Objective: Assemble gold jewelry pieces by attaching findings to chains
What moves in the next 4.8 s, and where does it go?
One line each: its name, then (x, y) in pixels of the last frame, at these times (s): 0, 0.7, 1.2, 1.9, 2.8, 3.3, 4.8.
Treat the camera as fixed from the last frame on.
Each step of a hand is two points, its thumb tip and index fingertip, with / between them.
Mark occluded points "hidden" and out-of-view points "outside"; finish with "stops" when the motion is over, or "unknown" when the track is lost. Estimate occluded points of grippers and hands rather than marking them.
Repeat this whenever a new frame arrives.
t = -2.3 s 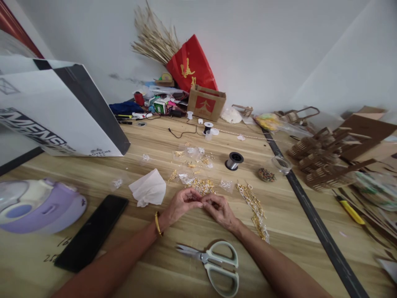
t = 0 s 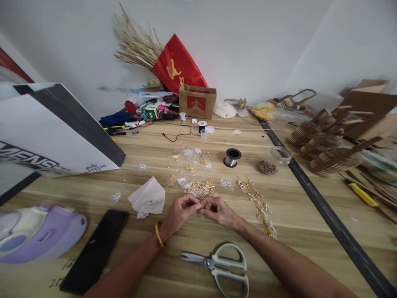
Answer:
small gold chain piece: (200, 208) (201, 207) (212, 210) (212, 211) (218, 205) stops
left hand: (202, 206)/(199, 207) (201, 206)/(197, 208) (203, 207)/(200, 208) (200, 206)/(203, 207) (209, 206)/(210, 210) (206, 202)/(207, 203) (193, 202)/(195, 204)
right hand: (199, 211)/(202, 214) (200, 209)/(202, 211) (214, 210)/(216, 214) (213, 216)/(215, 220) (218, 204)/(220, 210) (220, 203)/(221, 208) (218, 207)/(220, 212)

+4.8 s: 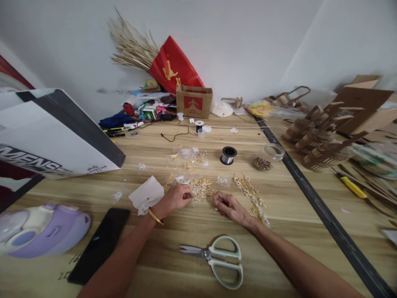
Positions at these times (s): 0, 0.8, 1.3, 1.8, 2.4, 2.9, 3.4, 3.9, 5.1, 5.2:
tiny gold finding: hidden hidden hidden (192, 190) (194, 190) (193, 191) (193, 191) (196, 194) (200, 198) (201, 198)
left hand: (190, 199)/(193, 201) (189, 197)/(190, 201) (191, 198)/(192, 202) (194, 194)/(192, 194) (195, 195)/(194, 191) (195, 192)/(193, 191) (194, 192)/(193, 192) (197, 196)/(197, 195) (202, 201)/(200, 202) (203, 201)/(201, 202)

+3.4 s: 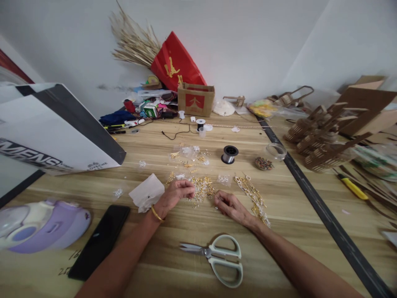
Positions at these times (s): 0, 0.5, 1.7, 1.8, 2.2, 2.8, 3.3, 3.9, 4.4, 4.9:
small gold chain piece: (215, 202) (214, 202) (215, 201) (216, 201) (217, 204) (209, 206) (207, 205) (209, 207) stops
tiny gold finding: (194, 190) (197, 192) (201, 196) (202, 196) (206, 199) (205, 202) stops
left hand: (195, 190)/(194, 190) (198, 194)/(198, 193) (203, 199)/(201, 200) (204, 200)/(202, 200) (208, 202)/(205, 200) (206, 204)/(205, 204) (208, 204)/(206, 204) (207, 206)/(209, 206) (206, 207)/(208, 208) (206, 204)/(205, 206)
right hand: (215, 201)/(217, 206) (215, 201)/(218, 206) (215, 201)/(217, 206) (216, 201)/(217, 206) (217, 202)/(218, 206) (209, 204)/(211, 210) (208, 204)/(209, 209) (208, 205)/(210, 209) stops

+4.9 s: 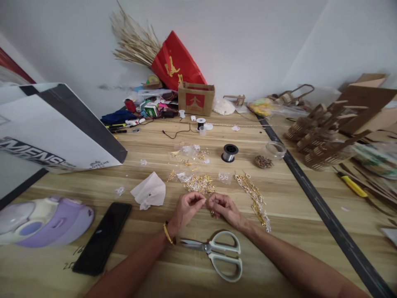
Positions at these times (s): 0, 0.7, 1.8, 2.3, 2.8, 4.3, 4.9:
left hand: (206, 201)/(205, 203) (206, 201)/(207, 204) (195, 205)/(197, 212) (190, 207)/(194, 211) unknown

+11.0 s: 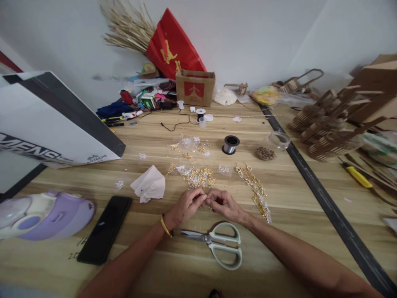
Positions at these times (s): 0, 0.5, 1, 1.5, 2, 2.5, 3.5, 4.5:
right hand: (206, 202)/(207, 207) (208, 197)/(206, 198) (206, 203)/(207, 203) (206, 202)/(209, 204) (210, 196)/(210, 198) (212, 193)/(211, 195) (211, 194)/(210, 197) (209, 197)/(209, 200)

